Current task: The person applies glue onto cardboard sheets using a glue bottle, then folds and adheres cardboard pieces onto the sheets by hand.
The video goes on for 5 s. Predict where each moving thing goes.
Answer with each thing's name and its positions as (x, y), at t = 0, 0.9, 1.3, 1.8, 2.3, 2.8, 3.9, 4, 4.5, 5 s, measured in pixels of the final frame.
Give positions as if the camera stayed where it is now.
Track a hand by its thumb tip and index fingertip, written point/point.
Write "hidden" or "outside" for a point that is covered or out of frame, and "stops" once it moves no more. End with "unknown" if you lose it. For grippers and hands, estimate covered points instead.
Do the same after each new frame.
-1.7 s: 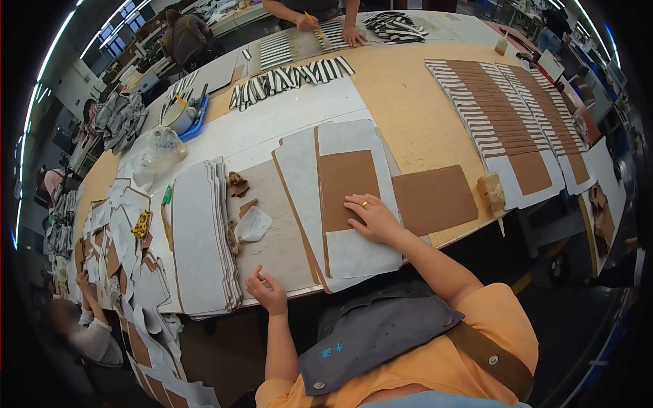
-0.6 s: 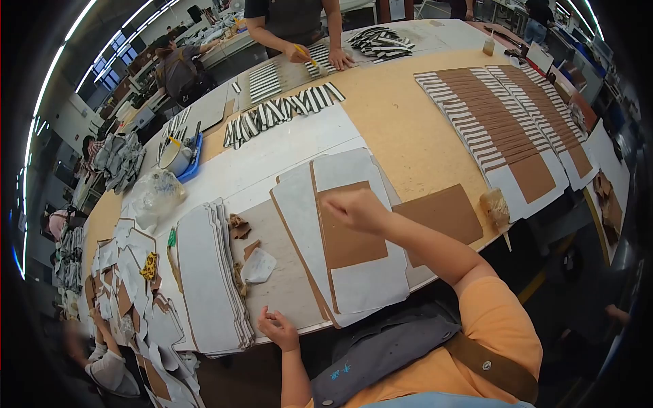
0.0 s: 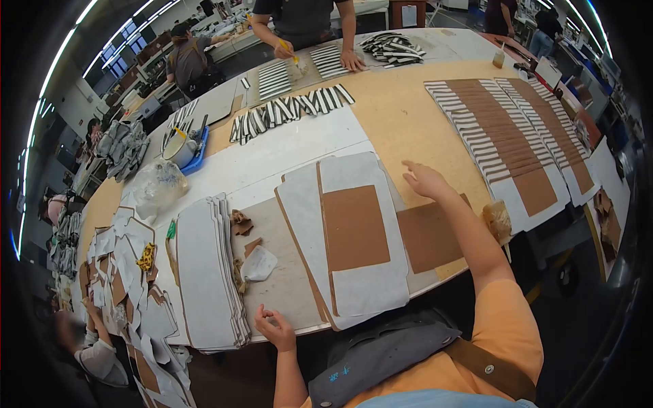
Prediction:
left hand: (274, 313)/(261, 305) (274, 312)/(262, 304) (273, 312)/(262, 305) (273, 313)/(262, 305) (273, 315)/(265, 306) (269, 312)/(264, 303) (274, 312)/(266, 305) (274, 313)/(265, 305) (269, 314)/(261, 306) (376, 273)/(362, 253)
right hand: (405, 169)/(406, 160) (382, 296)/(394, 297) (385, 288)/(397, 292) (384, 289)/(395, 292) (385, 286)/(395, 290) (384, 287)/(395, 291) (387, 285)/(400, 292) (387, 285)/(400, 292) (388, 284)/(400, 290) (348, 241)/(338, 225)

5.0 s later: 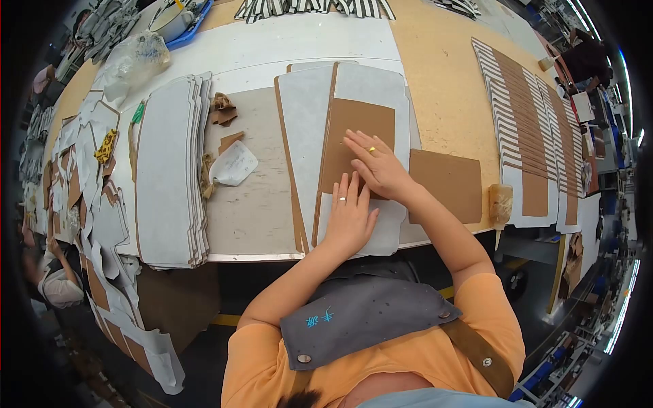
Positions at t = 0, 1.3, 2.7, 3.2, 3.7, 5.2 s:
left hand: (375, 211)/(366, 182) (371, 210)/(366, 182) (365, 209)/(359, 187) (358, 209)/(347, 185) (363, 207)/(350, 182) (258, 233)/(250, 221)
right hand: (355, 164)/(348, 141) (341, 132)/(341, 108) (350, 166)/(345, 156) (339, 154)/(334, 131) (335, 121)/(338, 100) (499, 190)/(512, 185)

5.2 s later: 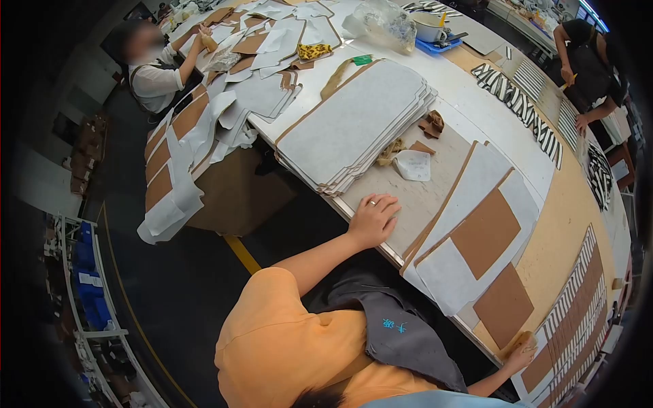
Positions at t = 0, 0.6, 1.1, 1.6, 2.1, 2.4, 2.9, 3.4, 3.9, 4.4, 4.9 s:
translucent glue squeeze bottle with nozzle: (518, 346) (549, 325) (547, 230) (537, 197) (533, 190) (531, 191) (525, 200) (510, 217) (515, 221) (514, 217) (546, 303)
left hand: (394, 220)/(398, 208) (417, 224)/(425, 215) (455, 273)/(466, 256) (430, 202)/(436, 191) unknown
right hand: (528, 339)/(536, 344) (558, 334)/(548, 319) (555, 237)/(544, 228) (542, 193)/(536, 197) (537, 185)/(533, 190) (536, 186)/(535, 190) (526, 197)/(526, 200) (509, 215)/(512, 218) (516, 220)/(514, 222) (514, 215)/(514, 218) (560, 309)/(550, 290)

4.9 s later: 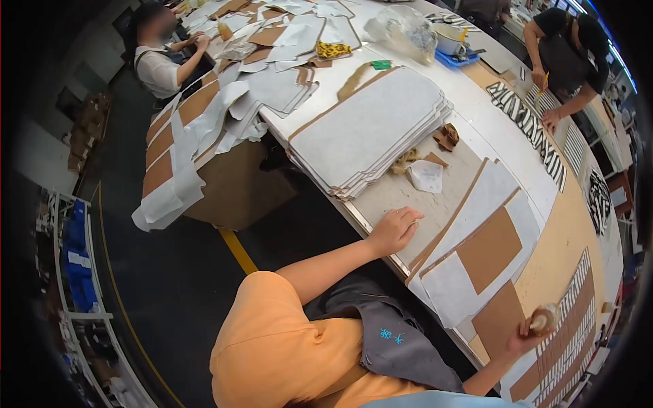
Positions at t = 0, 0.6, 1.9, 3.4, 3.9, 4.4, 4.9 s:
translucent glue squeeze bottle with nozzle: (542, 321) (512, 358) stops
left hand: (417, 226)/(423, 217) (418, 229)/(424, 223) (416, 226)/(423, 219) (467, 329)/(474, 325) (463, 329)/(467, 327) (463, 330)/(468, 329) (432, 353)/(432, 351)
right hand: (555, 327)/(546, 308) (512, 355)/(530, 353) (477, 318)/(469, 329) (506, 304)/(506, 303) stops

